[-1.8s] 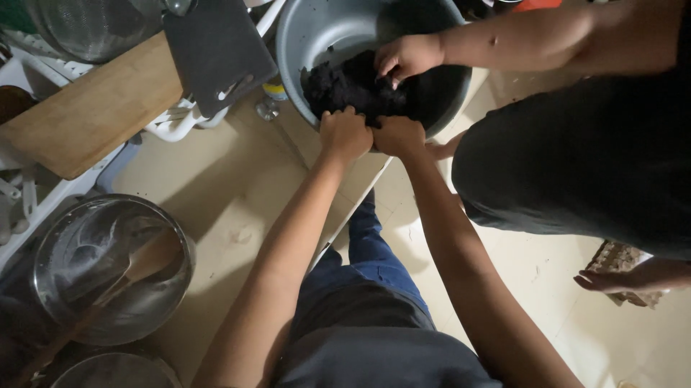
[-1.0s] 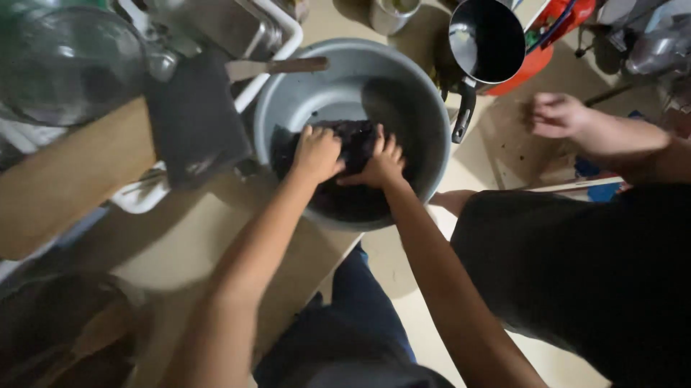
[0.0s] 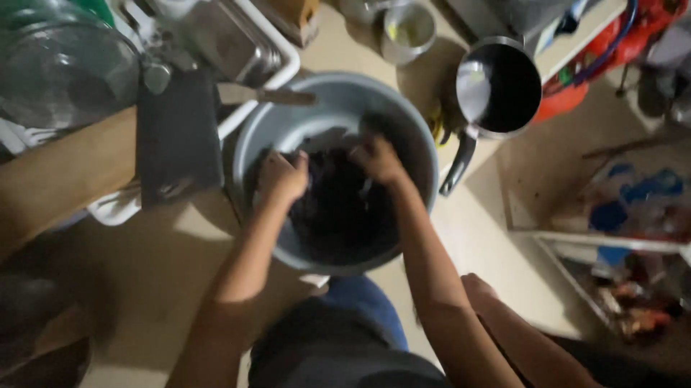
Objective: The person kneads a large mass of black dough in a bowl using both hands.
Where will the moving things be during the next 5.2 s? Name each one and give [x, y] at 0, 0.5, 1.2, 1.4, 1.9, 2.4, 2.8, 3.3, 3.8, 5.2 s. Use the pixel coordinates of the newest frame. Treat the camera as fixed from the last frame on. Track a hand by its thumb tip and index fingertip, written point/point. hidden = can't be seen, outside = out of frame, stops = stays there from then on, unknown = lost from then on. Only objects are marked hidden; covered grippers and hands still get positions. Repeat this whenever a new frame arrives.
black dough: [333, 192] [337, 192] [340, 199] [338, 200] [338, 199] [335, 199] [338, 199] [335, 197] [337, 200] [324, 167]
left hand: [304, 152]/[285, 160] [311, 163]/[289, 154] [313, 163]/[294, 157] [312, 163]/[293, 157] [309, 162]/[290, 157] [309, 163]/[291, 155] [310, 165]/[291, 156] [312, 165]/[293, 155] [313, 164]/[294, 153] [341, 194]/[314, 154]
right hand: [349, 160]/[360, 143] [361, 166]/[361, 155] [379, 150]/[374, 149] [375, 154]/[374, 149] [423, 112]/[426, 105] [378, 165]/[375, 155] [357, 149]/[364, 144] [434, 94]/[432, 81] [385, 201]/[387, 168] [339, 224]/[331, 165]

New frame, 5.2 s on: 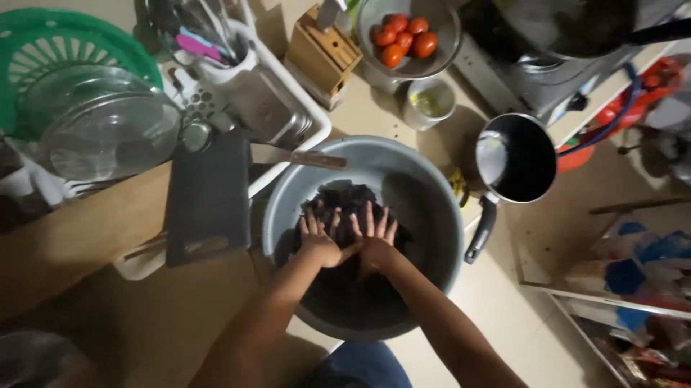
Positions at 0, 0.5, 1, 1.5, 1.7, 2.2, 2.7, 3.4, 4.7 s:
black dough: [345, 221] [356, 227] [351, 239] [369, 236] [363, 236] [386, 247] [377, 242] [366, 256] [374, 250]
left hand: [361, 248]/[336, 209] [340, 241]/[315, 239] [301, 215]/[310, 222] [394, 285]/[367, 244] [385, 282]/[366, 247] [352, 228]/[333, 219] [362, 194]/[367, 201] [380, 305]/[386, 263] [338, 198]/[336, 203]
right hand: [357, 277]/[351, 220] [396, 202]/[397, 203] [327, 197]/[327, 207] [390, 280]/[384, 237] [381, 271]/[366, 234] [428, 246]/[436, 232] [401, 198]/[388, 207] [375, 291]/[389, 249] [412, 194]/[404, 214]

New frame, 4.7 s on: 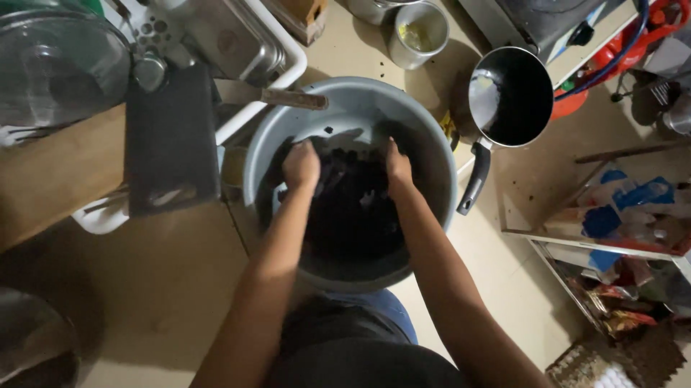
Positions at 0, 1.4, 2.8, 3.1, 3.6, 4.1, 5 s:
black dough: [350, 199] [330, 195] [334, 219] [327, 214] [323, 199] [344, 191] [330, 186]
left hand: [308, 144]/[307, 151] [348, 254]/[341, 201] [319, 189]/[313, 184] [336, 236]/[324, 192] [332, 225]/[317, 182] [343, 135]/[344, 131] [354, 219]/[349, 184]
right hand: [389, 137]/[381, 159] [320, 228]/[329, 191] [346, 205]/[355, 199] [329, 254]/[334, 194] [334, 243]/[326, 193] [375, 135]/[372, 142] [330, 252]/[344, 205]

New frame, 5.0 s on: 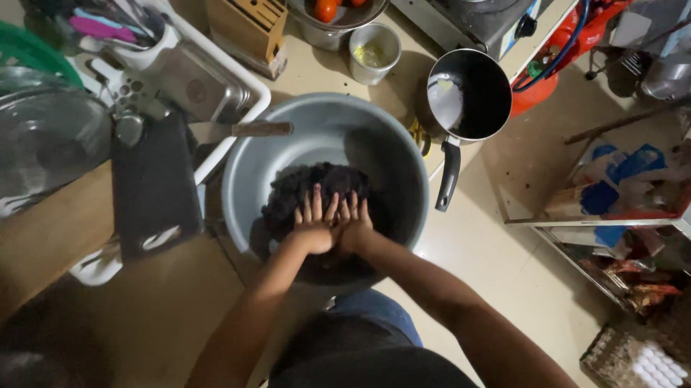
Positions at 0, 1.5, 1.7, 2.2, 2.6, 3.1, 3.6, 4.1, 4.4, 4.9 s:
black dough: [318, 199] [314, 201] [318, 202] [325, 207] [317, 203] [315, 190] [313, 178] [327, 185] [319, 183] [294, 176]
large gray plastic bowl: [325, 192] [325, 192] [325, 192] [325, 192] [343, 211] [313, 185] [290, 164] [313, 177] [315, 174] [306, 156]
left hand: [346, 226]/[336, 194] [310, 219]/[287, 202] [298, 240]/[294, 224] [301, 233]/[303, 230] [269, 239]/[276, 227] [282, 218]/[279, 207] [279, 207]/[266, 195] [283, 201]/[276, 195] [285, 202]/[280, 200] [277, 194]/[277, 195]
right hand: [330, 262]/[335, 215] [301, 263]/[323, 216] [311, 275]/[323, 228] [309, 233]/[327, 247] [280, 217]/[307, 212] [329, 256]/[346, 253] [292, 237]/[292, 238] [358, 150]/[364, 151] [309, 127]/[306, 136] [332, 221]/[326, 209]

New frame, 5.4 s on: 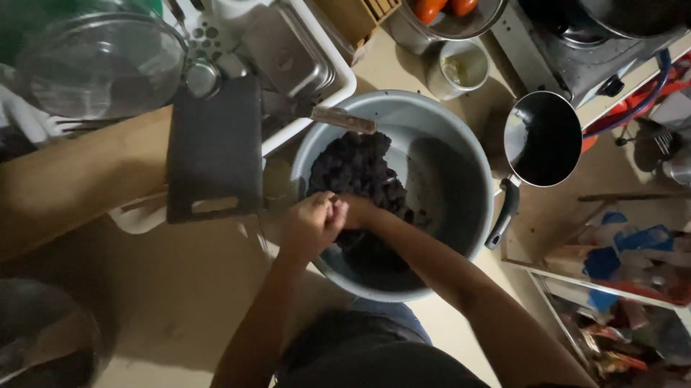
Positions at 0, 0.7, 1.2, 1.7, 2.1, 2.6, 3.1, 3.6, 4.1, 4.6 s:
black dough: [356, 185] [366, 209] [355, 192] [361, 202] [376, 213] [373, 199] [373, 212] [368, 212] [360, 200] [370, 206]
large gray plastic bowl: [392, 195] [399, 201] [386, 175] [408, 197] [411, 221] [415, 180] [420, 214] [412, 217] [410, 194] [416, 214]
left hand: [345, 204]/[335, 202] [339, 205]/[329, 215] [331, 199]/[327, 210] [337, 204]/[333, 213] [330, 204]/[331, 211] [333, 196]/[337, 207] [338, 196]/[337, 208] [336, 196]/[336, 209] [338, 199]/[338, 209] [347, 197]/[344, 210]
right hand: [333, 224]/[332, 222] [357, 174]/[358, 185] [337, 237]/[355, 235] [379, 151]/[371, 155] [359, 251]/[355, 228] [328, 219]/[332, 218] [417, 179]/[412, 182] [358, 239]/[351, 223] [333, 214]/[347, 215] [406, 181]/[398, 183]

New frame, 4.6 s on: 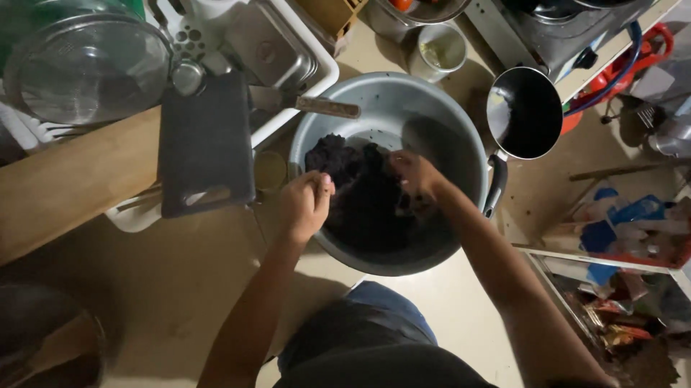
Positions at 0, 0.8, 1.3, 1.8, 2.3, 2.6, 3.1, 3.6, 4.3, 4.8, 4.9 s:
black dough: [356, 189] [363, 192] [366, 192] [361, 200] [372, 192] [380, 175] [374, 182] [371, 176] [372, 185] [377, 193] [393, 186]
large gray plastic bowl: [389, 174] [389, 168] [403, 169] [397, 186] [412, 183] [421, 180] [413, 189] [413, 183] [427, 191] [414, 174] [419, 168]
left hand: [328, 178]/[328, 192] [327, 175]/[328, 187] [329, 175]/[334, 189] [330, 182]/[333, 196] [342, 170]/[344, 184] [350, 174]/[352, 187] [351, 183]/[346, 195] [343, 185]/[346, 201] [366, 202]/[360, 209] stops
right hand: [388, 159]/[381, 162] [351, 235]/[357, 222] [326, 201]/[335, 202] [385, 245]/[398, 242] [393, 192]/[382, 200] [351, 208]/[365, 190] [356, 230]/[356, 218] [343, 223]/[361, 217] [395, 136]/[385, 138] [365, 201]/[363, 184] [373, 225]/[370, 212]

